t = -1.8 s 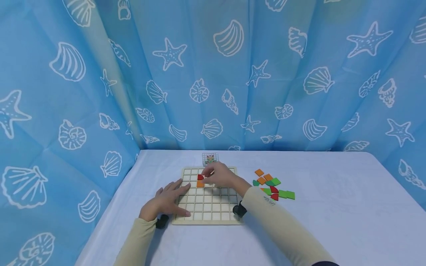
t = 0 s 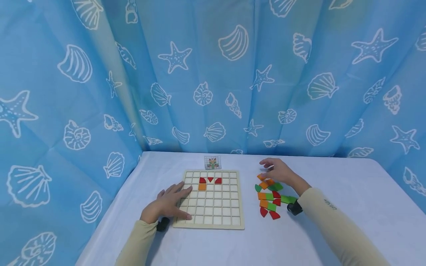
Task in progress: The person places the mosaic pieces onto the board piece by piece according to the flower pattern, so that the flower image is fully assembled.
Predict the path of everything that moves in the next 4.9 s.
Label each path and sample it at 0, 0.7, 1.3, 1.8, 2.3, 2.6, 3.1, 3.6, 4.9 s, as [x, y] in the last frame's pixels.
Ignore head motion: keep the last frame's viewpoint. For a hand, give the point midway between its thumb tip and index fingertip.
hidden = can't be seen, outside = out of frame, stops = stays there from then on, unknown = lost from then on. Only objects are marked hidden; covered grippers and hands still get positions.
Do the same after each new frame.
orange square tile: [262, 177] [262, 177] [261, 176] [264, 173] [265, 169] [266, 167] [258, 162] [240, 164] [211, 181]
right hand: [261, 169] [261, 173] [261, 173] [263, 173] [264, 168] [266, 164] [258, 160] [240, 163] [215, 179]

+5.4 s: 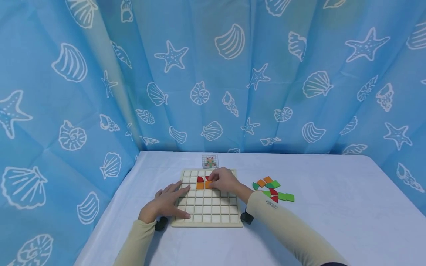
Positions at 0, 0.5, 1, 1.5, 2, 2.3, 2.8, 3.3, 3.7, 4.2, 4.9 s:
right hand: [212, 181] [211, 183] [211, 184] [214, 179] [227, 174] [235, 172] [251, 166] [265, 168] [267, 174] stops

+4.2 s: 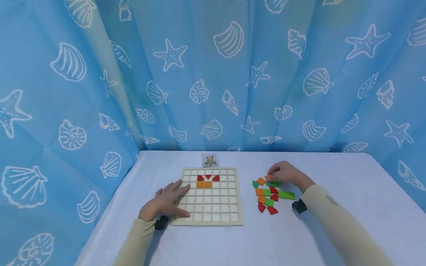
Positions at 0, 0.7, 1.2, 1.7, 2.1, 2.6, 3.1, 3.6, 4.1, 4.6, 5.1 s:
orange square tile: [268, 178] [267, 176] [266, 176] [271, 171] [263, 158] [251, 155] [237, 162] [226, 171] [217, 180] [216, 183] [215, 184]
right hand: [268, 176] [269, 174] [269, 176] [271, 169] [262, 156] [251, 153] [238, 159] [228, 168] [220, 176] [219, 180] [219, 183]

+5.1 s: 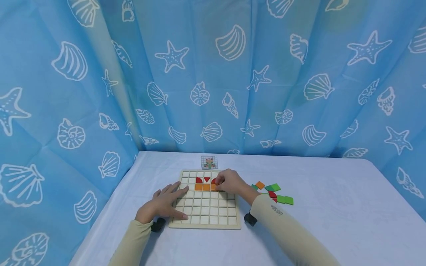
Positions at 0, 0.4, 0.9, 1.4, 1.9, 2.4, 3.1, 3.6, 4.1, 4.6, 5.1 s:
right hand: [218, 185] [219, 186] [222, 180] [235, 172] [240, 172] [248, 171] [260, 173] [258, 183] stops

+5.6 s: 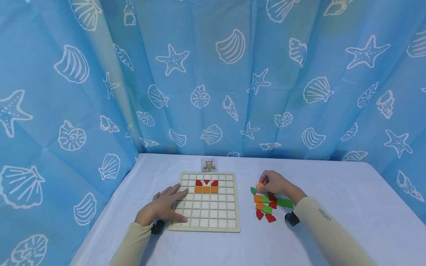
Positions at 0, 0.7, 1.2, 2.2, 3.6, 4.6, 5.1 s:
orange square tile: [260, 186] [255, 171] [237, 173] [206, 193] [205, 197] stops
right hand: [260, 185] [255, 168] [238, 170] [211, 189] [216, 190] [250, 179] [253, 186]

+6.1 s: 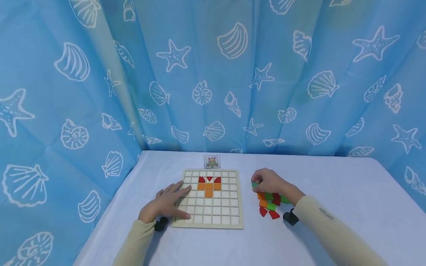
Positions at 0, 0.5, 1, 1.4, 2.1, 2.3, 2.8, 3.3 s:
dark green quarter-circle tile: [255, 185] [249, 180] [233, 177] [216, 181] [200, 191] stops
right hand: [254, 184] [247, 178] [233, 175] [218, 178] [203, 188] stops

